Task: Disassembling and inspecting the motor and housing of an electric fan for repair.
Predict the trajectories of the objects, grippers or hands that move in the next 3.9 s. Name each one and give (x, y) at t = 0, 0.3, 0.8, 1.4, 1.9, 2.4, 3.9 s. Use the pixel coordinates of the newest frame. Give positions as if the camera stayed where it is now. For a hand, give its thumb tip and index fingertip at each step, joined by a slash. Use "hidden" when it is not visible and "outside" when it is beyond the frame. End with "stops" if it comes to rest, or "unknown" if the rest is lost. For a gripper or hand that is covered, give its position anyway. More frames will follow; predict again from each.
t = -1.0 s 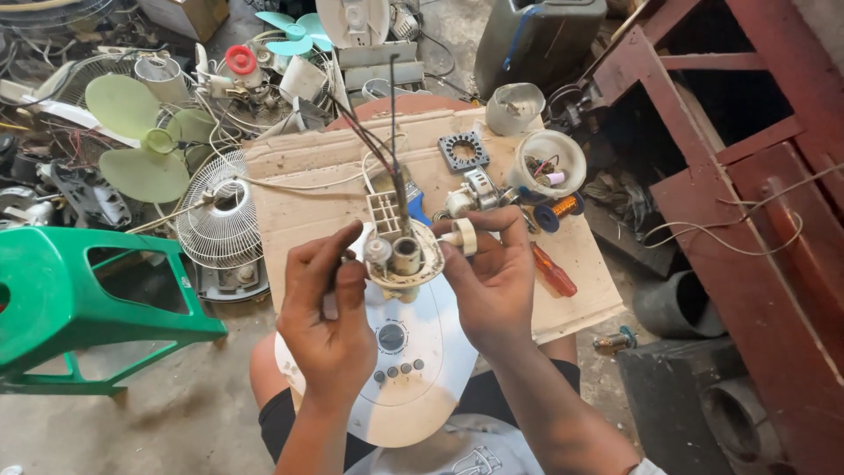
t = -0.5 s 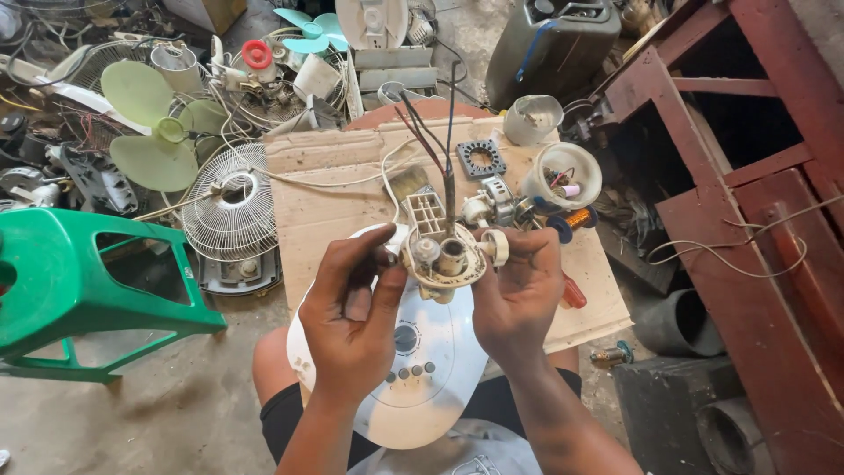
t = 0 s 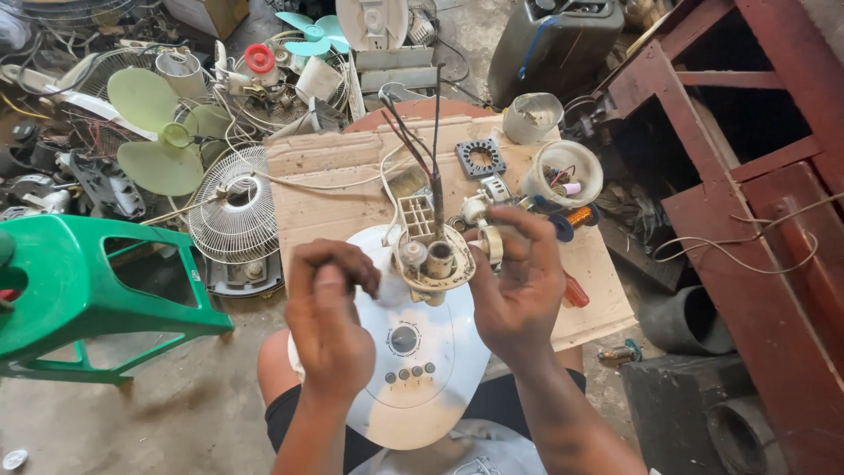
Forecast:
cream fan motor housing with wires: (430, 251) (421, 257) (467, 258) (463, 260) (472, 260) (237, 348) (284, 307)
bolt with cream knob: (489, 244) (490, 249) (490, 245) (484, 241) (502, 221) (421, 307) (373, 345)
white fan base with stand: (402, 356) (402, 356) (402, 356) (402, 356) (402, 356) (369, 377) (393, 378)
left hand: (336, 268)/(357, 266) (425, 326)/(351, 253) (491, 282)/(403, 263) (487, 299)/(408, 277) (490, 297)/(419, 273) (161, 407)/(173, 320) (228, 305)/(224, 266)
right hand: (472, 250)/(495, 216) (471, 251)/(484, 225) (480, 262)/(487, 215) (476, 259)/(472, 237) (506, 232)/(482, 221) (396, 329)/(400, 294) (343, 359)/(373, 320)

